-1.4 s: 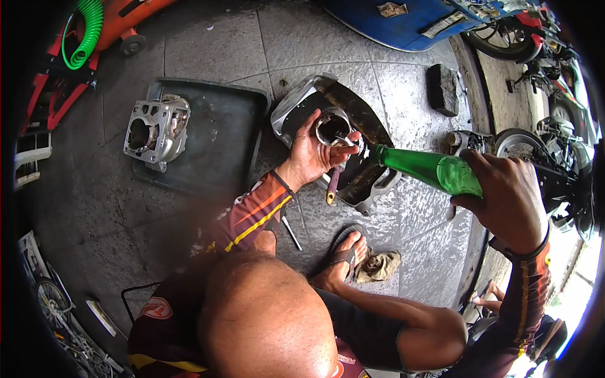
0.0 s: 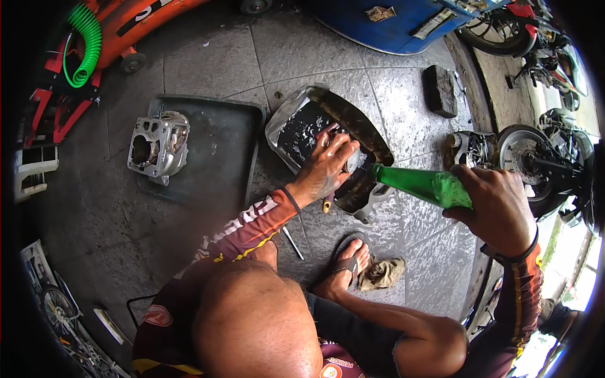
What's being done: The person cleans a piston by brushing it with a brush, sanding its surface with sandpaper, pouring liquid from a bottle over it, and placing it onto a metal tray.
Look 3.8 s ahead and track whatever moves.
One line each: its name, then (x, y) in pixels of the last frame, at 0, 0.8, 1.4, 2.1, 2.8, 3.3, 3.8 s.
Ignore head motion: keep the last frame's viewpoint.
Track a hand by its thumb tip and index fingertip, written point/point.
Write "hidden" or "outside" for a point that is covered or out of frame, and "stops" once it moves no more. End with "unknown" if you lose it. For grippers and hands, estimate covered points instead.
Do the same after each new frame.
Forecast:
silver metal piston: (349, 158) (358, 166) (361, 160) (346, 154) (351, 147) (217, 125) (210, 121)
green plastic bottle: (427, 185) (418, 187) (437, 182) (397, 206) (434, 202) (447, 199) (444, 188)
left hand: (348, 173)/(357, 144) (357, 173)/(371, 162) (366, 178)/(366, 145) (357, 146)/(354, 138) (350, 168)/(355, 112) (239, 132)/(201, 110) (227, 125)/(196, 107)
right hand: (453, 211)/(464, 177) (445, 210)/(458, 181) (463, 210)/(473, 178) (401, 232)/(415, 201) (413, 211)/(427, 196) (433, 202)/(443, 201) (428, 193)/(439, 191)

